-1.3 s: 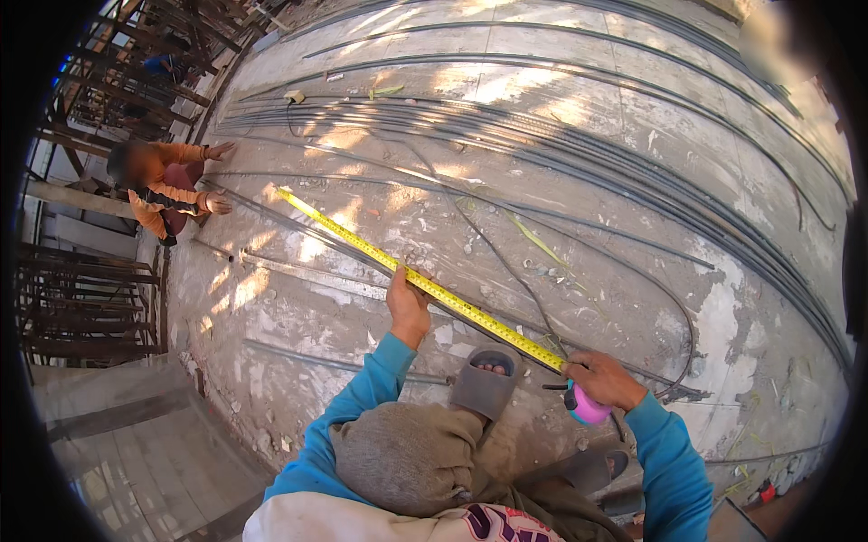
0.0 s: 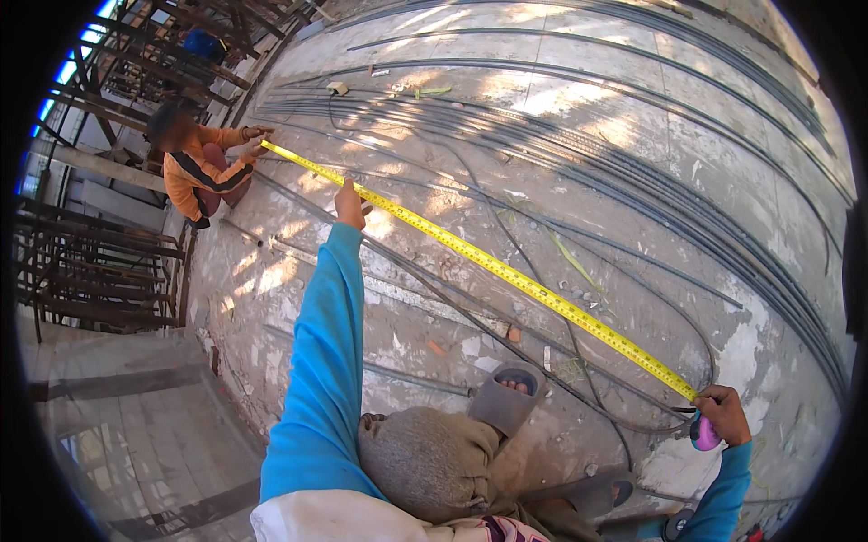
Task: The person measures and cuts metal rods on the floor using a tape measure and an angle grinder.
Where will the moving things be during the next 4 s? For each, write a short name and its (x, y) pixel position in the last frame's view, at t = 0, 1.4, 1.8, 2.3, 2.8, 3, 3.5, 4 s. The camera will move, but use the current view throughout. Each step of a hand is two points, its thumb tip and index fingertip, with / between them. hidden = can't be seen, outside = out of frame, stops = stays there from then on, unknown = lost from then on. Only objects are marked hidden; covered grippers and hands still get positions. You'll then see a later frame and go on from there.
pink tape measure with yellow blade: (704, 431) (735, 382) (730, 374) (739, 368) (733, 367) (734, 374) (723, 382) (721, 399)
left hand: (350, 177)/(356, 182) (523, 256)/(526, 231) (540, 240)/(540, 217) (554, 234)/(554, 217) (573, 230)/(573, 225) (580, 229)/(580, 226) (583, 242)/(584, 237) (579, 240)/(581, 237)
right hand: (700, 404)/(698, 406) (741, 348)/(741, 354) (738, 338)/(740, 342) (741, 337)/(743, 340) (742, 339)/(744, 342) (741, 344)/(743, 346) (730, 356)/(734, 362) (722, 369)/(721, 381)

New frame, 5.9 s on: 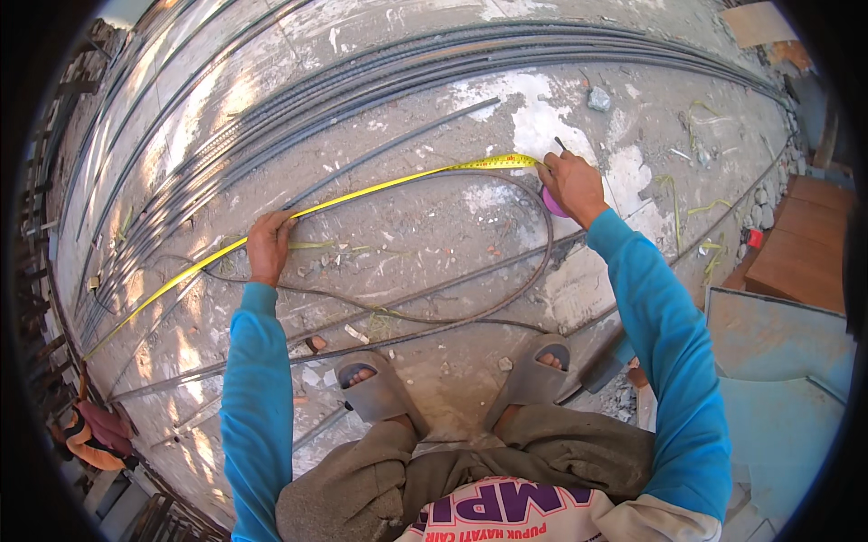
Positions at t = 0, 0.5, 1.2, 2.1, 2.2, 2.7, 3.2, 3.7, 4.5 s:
pink tape measure with yellow blade: (555, 201) (567, 217) (576, 235) (571, 280) (571, 282) (556, 286) (554, 284) stops
left hand: (292, 222)/(293, 214) (291, 222)/(292, 214) (290, 220)/(290, 213) (289, 218)/(289, 211) (289, 218)/(289, 211) (291, 217)/(291, 209) (292, 217)/(292, 209) (300, 230)/(293, 197) (538, 243)/(534, 245)
right hand: (543, 169)/(554, 169) (552, 187)/(560, 186) (565, 201)/(573, 206) (570, 246)/(566, 255) (569, 248)/(564, 257) (561, 250)/(555, 261) (556, 243)/(550, 257) (551, 244)/(546, 255) (545, 244)/(537, 255)

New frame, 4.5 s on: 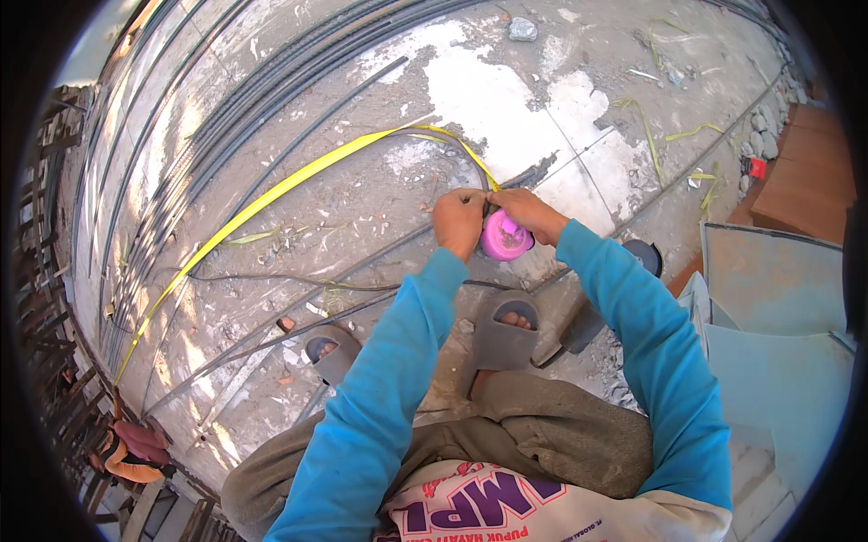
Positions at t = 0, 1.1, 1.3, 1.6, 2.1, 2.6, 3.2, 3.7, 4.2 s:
pink tape measure with yellow blade: (506, 234) (448, 149) (444, 199) (401, 267) (386, 294) (398, 287) (391, 305) (407, 274) (409, 275)
left hand: (482, 194)/(482, 196) (494, 192)/(490, 194) (506, 182)/(490, 187) (506, 180)/(487, 179) (492, 176)/(477, 175) (503, 188)/(492, 186) (493, 198)/(486, 198) stops
right hand: (492, 194)/(488, 207) (412, 120)/(424, 113) (396, 184)/(403, 170) (357, 256)/(364, 240) (337, 272)/(347, 260) (352, 278)/(359, 262) (355, 301)/(357, 283) (373, 274)/(374, 257) (374, 270)/(373, 248)

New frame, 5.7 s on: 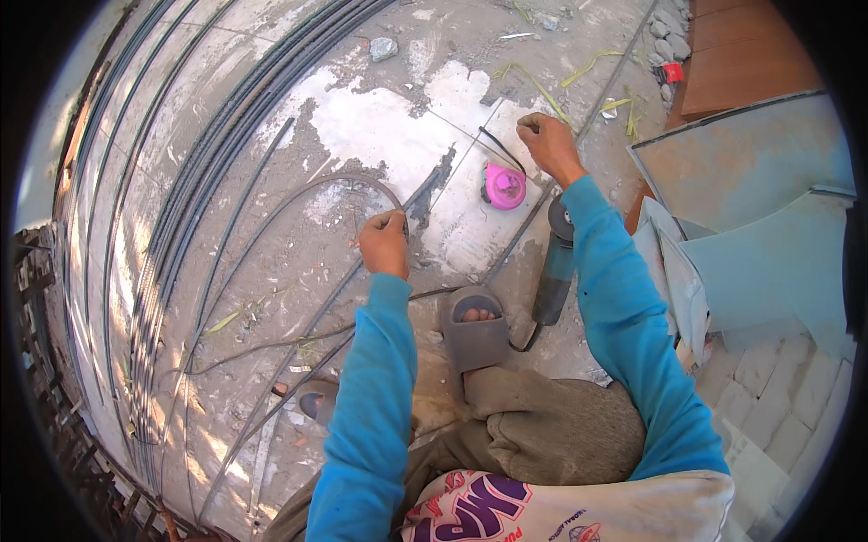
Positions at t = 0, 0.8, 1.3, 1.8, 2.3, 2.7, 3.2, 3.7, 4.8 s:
small white marking chip: hidden hidden hidden hidden (380, 350) (453, 255) (408, 212) (416, 202) hidden
left hand: (402, 215)/(398, 215) (420, 206)/(419, 211) (410, 215)/(405, 217) (422, 203)/(421, 204) (418, 209)/(416, 210) (414, 212)/(413, 212) (407, 214)/(406, 214) (411, 218)/(406, 213) (406, 230)/(402, 225)
right hand: (523, 129)/(523, 125) (634, 104)/(638, 107) (619, 107)/(625, 108) (467, 351)/(443, 343) (403, 362)/(398, 362) (455, 258)/(450, 248) (416, 215)/(408, 208) (428, 207)/(419, 201) (432, 337)/(424, 331)

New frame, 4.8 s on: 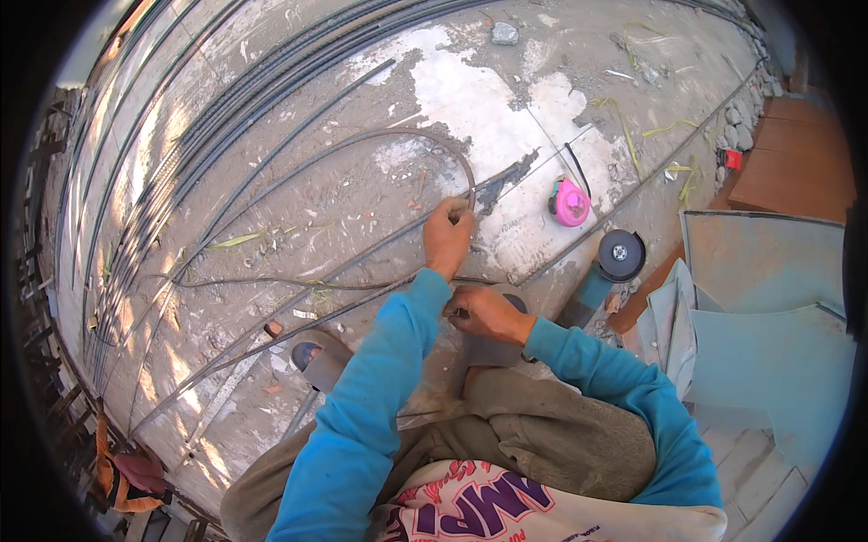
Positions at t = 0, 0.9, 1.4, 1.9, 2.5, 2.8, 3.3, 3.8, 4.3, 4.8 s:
teal corded angle grinder: (598, 285) (598, 281) (655, 284) (551, 226) (566, 243) (574, 217) (559, 214) (540, 201) (571, 154) (491, 186)
long U-bent steel rod: (472, 188) (472, 188) (472, 188) (472, 188) (469, 176) (452, 171) (408, 173) stops
left hand: (469, 210)/(464, 204) (260, 290)/(258, 279) (331, 319)/(332, 289) (318, 307)/(313, 299) (399, 293)/(393, 284) (370, 298)/(370, 289) (350, 319)/(339, 299) (530, 309)/(494, 236) (624, 264)/(593, 173) (617, 240)/(557, 183)
right hand: (456, 321)/(450, 313) (586, 282)/(607, 279) (634, 283)/(664, 267) (572, 233)/(582, 182) (566, 262)/(586, 217) (572, 245)/(585, 205) (556, 244)/(557, 204) (518, 222)/(509, 169) (613, 158)/(569, 121) (525, 134)/(509, 139)

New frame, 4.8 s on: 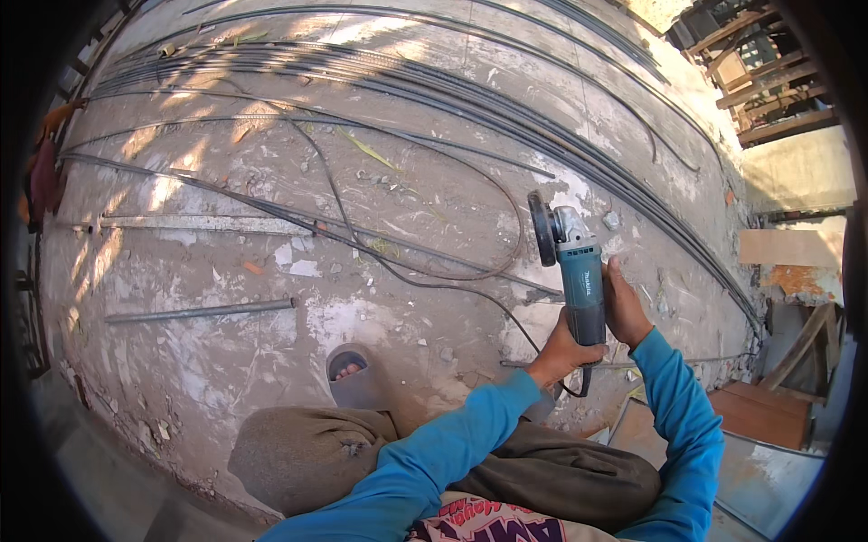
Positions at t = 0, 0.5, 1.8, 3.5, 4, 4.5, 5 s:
teal corded angle grinder: (576, 271) (561, 285) (549, 274) (540, 260) stops
left hand: (608, 349)/(588, 305) (585, 351)/(574, 326) (584, 330)/(546, 311) (458, 279)/(450, 273) stops
right hand: (608, 261)/(585, 264) (587, 272)/(549, 279) (536, 287)/(547, 277) (544, 287)/(559, 260) (547, 288)/(559, 261) (547, 289)/(561, 264) (547, 286)/(559, 257)

